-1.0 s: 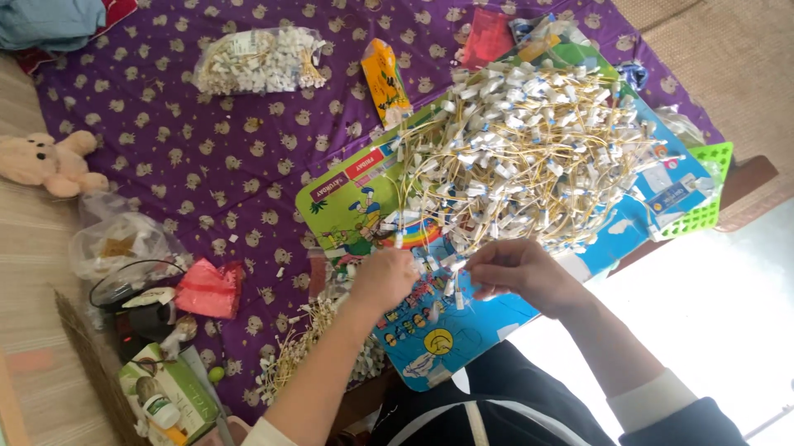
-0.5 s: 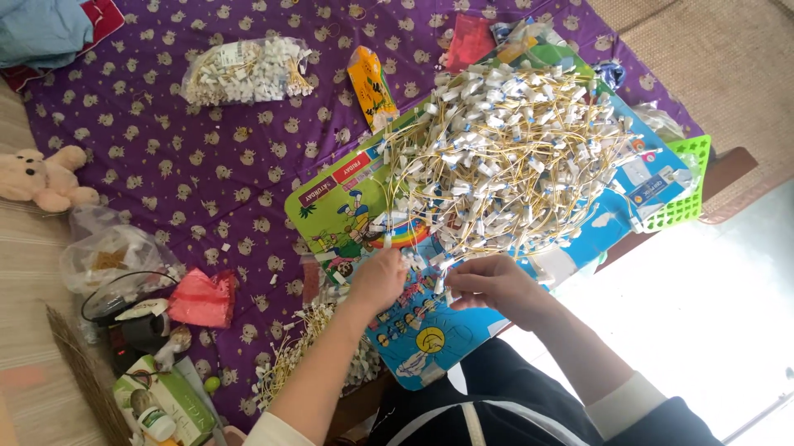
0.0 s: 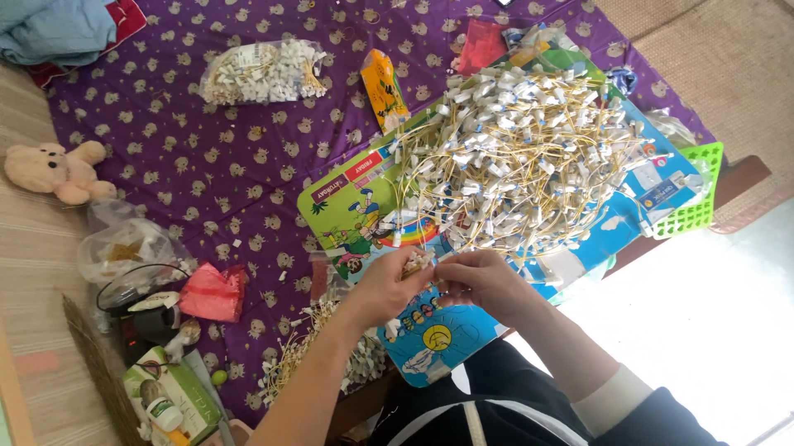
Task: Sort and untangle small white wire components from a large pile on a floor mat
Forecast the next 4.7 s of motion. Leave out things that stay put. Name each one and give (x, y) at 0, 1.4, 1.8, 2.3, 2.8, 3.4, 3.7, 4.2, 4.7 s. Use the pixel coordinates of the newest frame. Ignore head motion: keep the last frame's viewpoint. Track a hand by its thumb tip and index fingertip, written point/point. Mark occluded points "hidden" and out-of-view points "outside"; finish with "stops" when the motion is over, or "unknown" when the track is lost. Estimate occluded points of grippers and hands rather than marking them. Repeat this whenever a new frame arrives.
large pile of yellow wires with white connectors: (521, 157) (521, 157) (521, 157) (521, 157) (521, 157) (511, 143) (517, 140) (524, 166) (504, 174)
small bundle of white-tipped wires: (409, 275) (420, 282) (414, 284) (413, 272) (377, 271) (368, 276) (375, 282) (379, 300) (357, 266)
single wire with white connectors: (434, 280) (455, 278) (449, 277) (436, 267) hidden hidden hidden hidden hidden
left hand: (431, 270)/(431, 278) (447, 266)/(452, 256) (450, 284)/(450, 266) (438, 270)/(434, 266) (402, 255)/(403, 260) (387, 264)/(374, 261) (399, 268)/(379, 264) (396, 290)/(403, 300) (380, 263)/(370, 287)
right hand: (435, 267)/(429, 272) (458, 265)/(451, 274) (448, 263)/(443, 275) (443, 264)/(435, 274) (531, 139)/(534, 52) (544, 109)/(530, 78) (537, 114)/(526, 65) (520, 203)/(485, 169) (594, 163)/(581, 158)

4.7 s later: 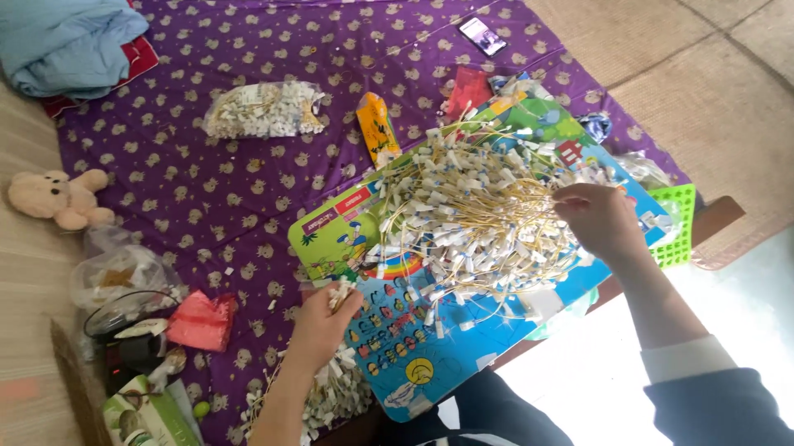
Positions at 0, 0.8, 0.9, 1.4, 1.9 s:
small bundle of white-tipped wires: (339, 297) (405, 295) (406, 295) (388, 311) (377, 319)
single wire with white connectors: hidden (504, 176) (493, 210) (419, 322) (417, 320)
left hand: (361, 294)/(350, 318) (399, 303)/(395, 296) (401, 305)/(396, 295) (403, 300)/(404, 287) (399, 307)/(404, 299)
right hand: (562, 205)/(551, 199) (508, 185)/(504, 172) (493, 214)/(488, 207) (411, 302)/(405, 305) (413, 309)/(405, 305)

